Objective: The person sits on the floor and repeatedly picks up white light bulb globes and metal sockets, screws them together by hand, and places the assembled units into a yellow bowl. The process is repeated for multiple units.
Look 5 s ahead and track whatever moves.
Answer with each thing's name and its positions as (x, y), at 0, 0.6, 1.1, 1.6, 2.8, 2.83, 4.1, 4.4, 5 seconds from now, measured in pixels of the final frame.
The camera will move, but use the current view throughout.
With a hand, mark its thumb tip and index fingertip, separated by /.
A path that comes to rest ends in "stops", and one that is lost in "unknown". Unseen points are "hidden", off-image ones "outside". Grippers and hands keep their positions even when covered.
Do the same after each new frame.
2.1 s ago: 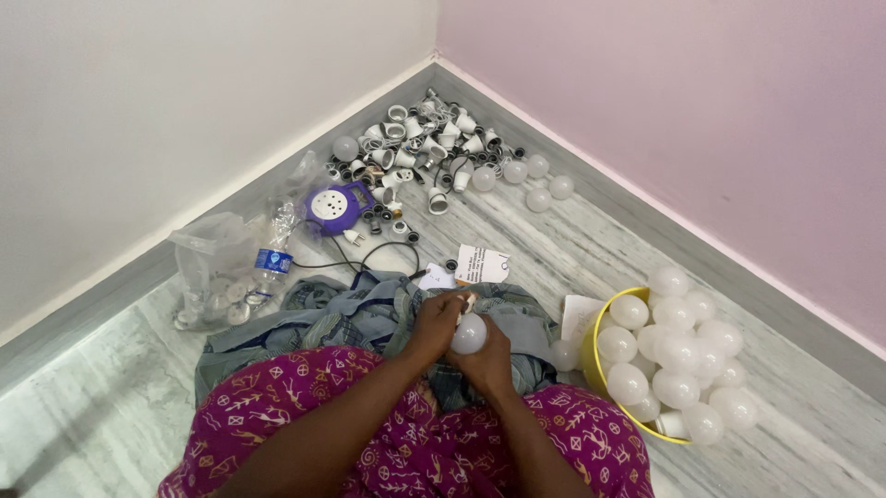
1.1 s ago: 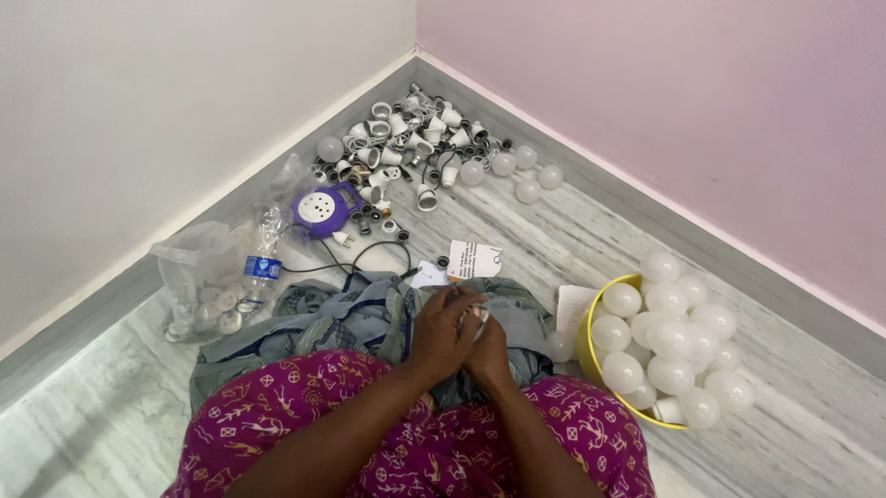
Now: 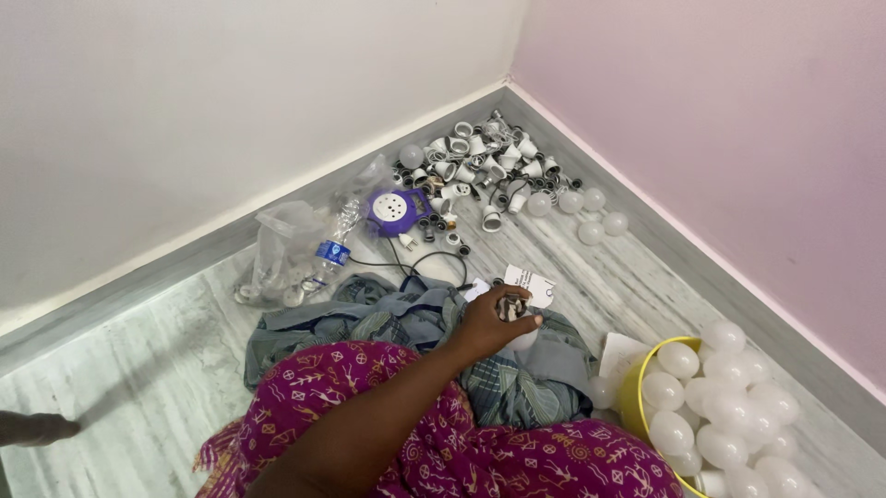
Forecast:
white light bulb: (522, 333) (521, 336) (517, 337) (514, 338) (513, 353) (511, 350) (509, 350) (513, 352) (513, 357)
small metal socket pieces: (509, 308) (512, 311) (506, 311) (503, 311) (515, 344) (513, 342) (506, 336) (514, 346) (515, 350)
left hand: (538, 322)/(527, 299) (540, 325)/(529, 302) (536, 327)/(524, 303) (534, 323)/(524, 305) (534, 353)/(530, 340) (530, 346)/(525, 335) (522, 340)/(519, 324) (531, 350)/(527, 334) (530, 357)/(531, 340)
right hand: (594, 404)/(650, 351) (629, 421)/(686, 378) (640, 421)/(691, 380) (659, 397)/(738, 375) (489, 352)/(499, 336) (486, 354)/(500, 336) (490, 346)/(517, 325) (494, 345)/(509, 333) (496, 351)/(507, 335)

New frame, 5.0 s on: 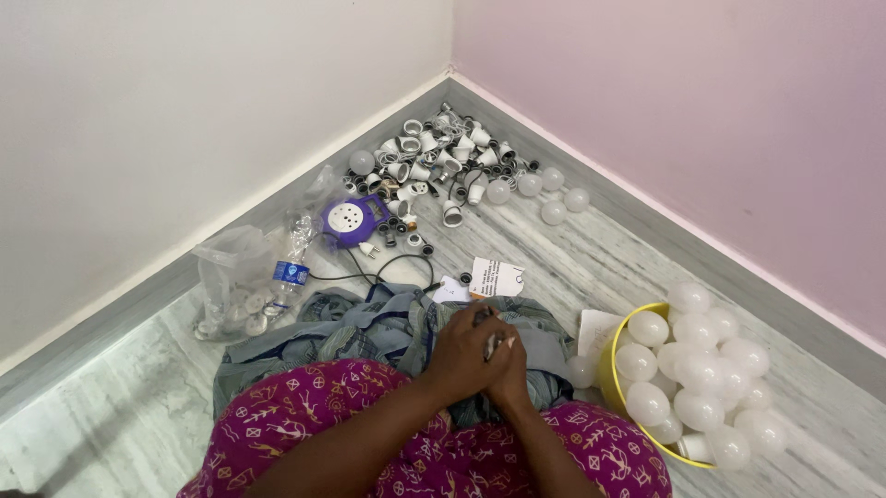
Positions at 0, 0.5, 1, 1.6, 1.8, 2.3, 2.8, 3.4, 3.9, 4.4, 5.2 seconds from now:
white light bulb: (493, 347) (486, 337) (753, 384) (762, 422) (755, 419) (746, 421) stops
white light bulb: (580, 371) (580, 371) (580, 371) (580, 371) (580, 371) (580, 371) hidden hidden (480, 353) (508, 377) (505, 367)
small metal socket pieces: (491, 340) (469, 308) (470, 310) (470, 315) (468, 315) (468, 313) (458, 317) (465, 313) (474, 321) (513, 353) (508, 355)
left hand: (506, 346)/(505, 328) (480, 310)/(484, 310) (482, 314)/(485, 309) (482, 318)/(485, 312) (482, 317)/(485, 311) (481, 318)/(485, 311) (475, 319)/(478, 312) (478, 316)/(480, 308) (483, 323)/(486, 322) (526, 377)/(530, 352) (521, 364)/(526, 345)
right hand: (477, 343)/(486, 325) (463, 347)/(494, 308) (710, 377)/(785, 388) (727, 419)/(793, 428) (719, 414)/(781, 420) (725, 407)/(785, 406) (559, 352)/(562, 354) (554, 342)/(548, 308) (463, 363)/(485, 323) (494, 352)/(487, 337) (486, 356)/(481, 342)

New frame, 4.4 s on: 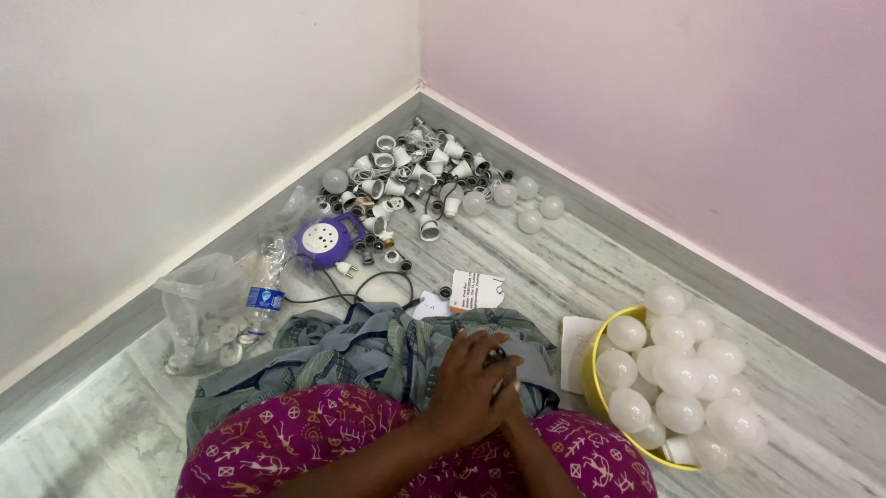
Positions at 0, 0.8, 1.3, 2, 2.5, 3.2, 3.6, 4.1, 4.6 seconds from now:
white light bulb: (496, 386) (492, 374) (466, 368) (471, 368) (469, 369) (478, 357) (471, 359) (462, 361) (480, 353)
small metal socket pieces: (497, 362) (493, 364) (466, 334) (468, 339) (469, 338) (477, 344) (498, 357) (458, 323) (478, 345)
left hand: (512, 386)/(514, 360) (507, 372)/(510, 353) (475, 333)/(482, 325) (473, 336)/(482, 331) (485, 336)/(486, 331) (492, 349)/(496, 341) (517, 385)/(517, 364) (468, 319)/(469, 309) (494, 344)/(484, 334)
right hand: (482, 360)/(474, 345) (474, 364)/(469, 350) (444, 380)/(459, 351) (448, 374)/(463, 348) (444, 372)/(455, 347) (458, 362)/(464, 345) (496, 349)/(471, 335) (443, 377)/(468, 329) (462, 351)/(466, 331)

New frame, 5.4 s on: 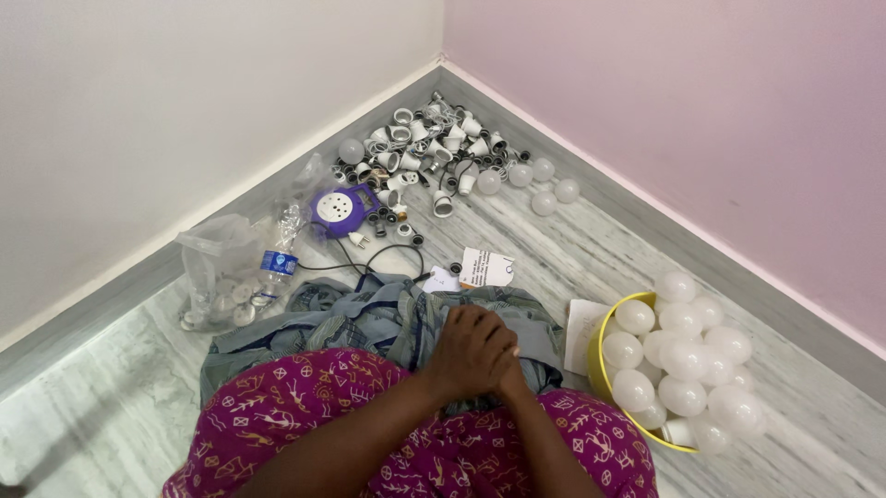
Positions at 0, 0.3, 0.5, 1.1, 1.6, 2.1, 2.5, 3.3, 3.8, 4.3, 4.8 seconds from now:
small metal socket pieces: (475, 316) (471, 312) (479, 319) (473, 312) (489, 331) (481, 321) (489, 328) (495, 334) (473, 309) (485, 325) (473, 311)
left hand: (514, 349)/(510, 338) (483, 300)/(480, 305) (489, 312)/(486, 309) (481, 299)/(490, 308) (505, 329)/(499, 322) (492, 315)/(491, 309) (503, 326)/(500, 318) (507, 335)/(502, 323) (481, 303)/(485, 300) (500, 322)/(498, 316) (481, 304)/(483, 303)
right hand: (466, 347)/(469, 326) (448, 364)/(466, 334) (456, 355)/(471, 336) (452, 354)/(472, 327) (466, 342)/(472, 331) (463, 342)/(476, 321) (465, 342)/(473, 326) (465, 341)/(471, 322) (452, 350)/(471, 326) (461, 345)/(470, 328) (452, 349)/(470, 321)

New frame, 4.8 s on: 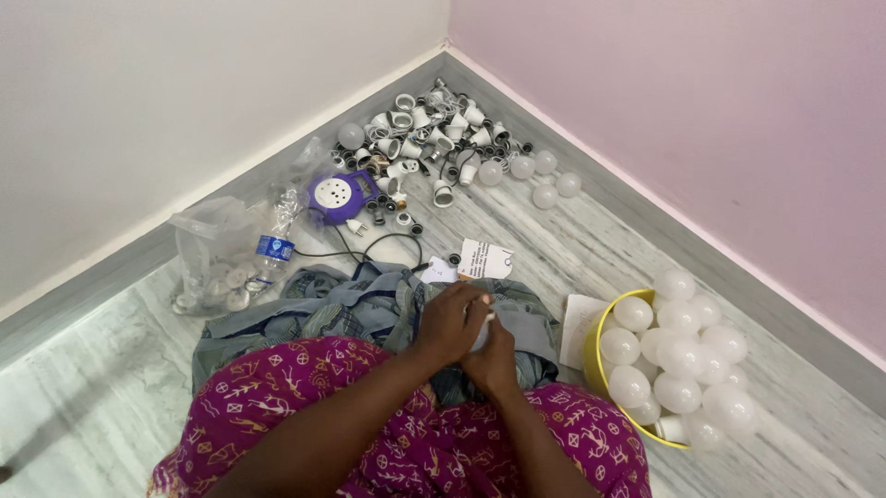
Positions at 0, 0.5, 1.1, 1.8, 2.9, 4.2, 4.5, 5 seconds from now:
small metal socket pieces: (475, 307) (481, 314) (500, 332) (472, 300) (463, 292) (494, 320) (476, 307) (488, 319)
left hand: (483, 301)/(485, 299) (493, 311)/(495, 308) (505, 334)/(503, 322) (481, 295)/(483, 295) (478, 287)/(474, 285) (508, 332)/(506, 320) (487, 305)/(484, 301) (496, 323)/(495, 315)
right hand: (452, 344)/(470, 317) (458, 342)/(471, 321) (464, 334)/(469, 319) (452, 341)/(475, 314) (449, 347)/(469, 315) (466, 329)/(474, 311) (450, 348)/(469, 319) (455, 338)/(463, 325)

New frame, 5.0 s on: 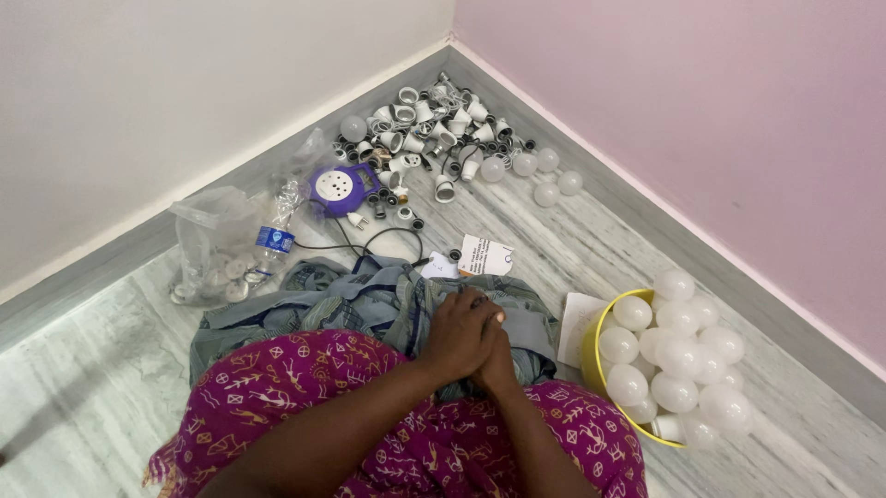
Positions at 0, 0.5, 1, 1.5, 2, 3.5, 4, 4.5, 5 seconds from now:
small metal socket pieces: (489, 317) (479, 310) (488, 315) (487, 309) (477, 302) (486, 315) (472, 297) (494, 322) (480, 307)
left hand: (496, 321)/(495, 314) (483, 304)/(481, 302) (503, 320)/(498, 306) (495, 312)/(490, 299) (482, 294)/(490, 299) (490, 322)/(498, 312) (470, 295)/(482, 296) (500, 327)/(500, 310) (480, 293)/(489, 289)
right hand: (454, 336)/(463, 323) (445, 352)/(460, 329) (449, 343)/(462, 316) (455, 336)/(466, 316) (446, 344)/(473, 309) (458, 339)/(463, 326) (448, 341)/(470, 312) (484, 319)/(478, 316) (446, 345)/(466, 316)

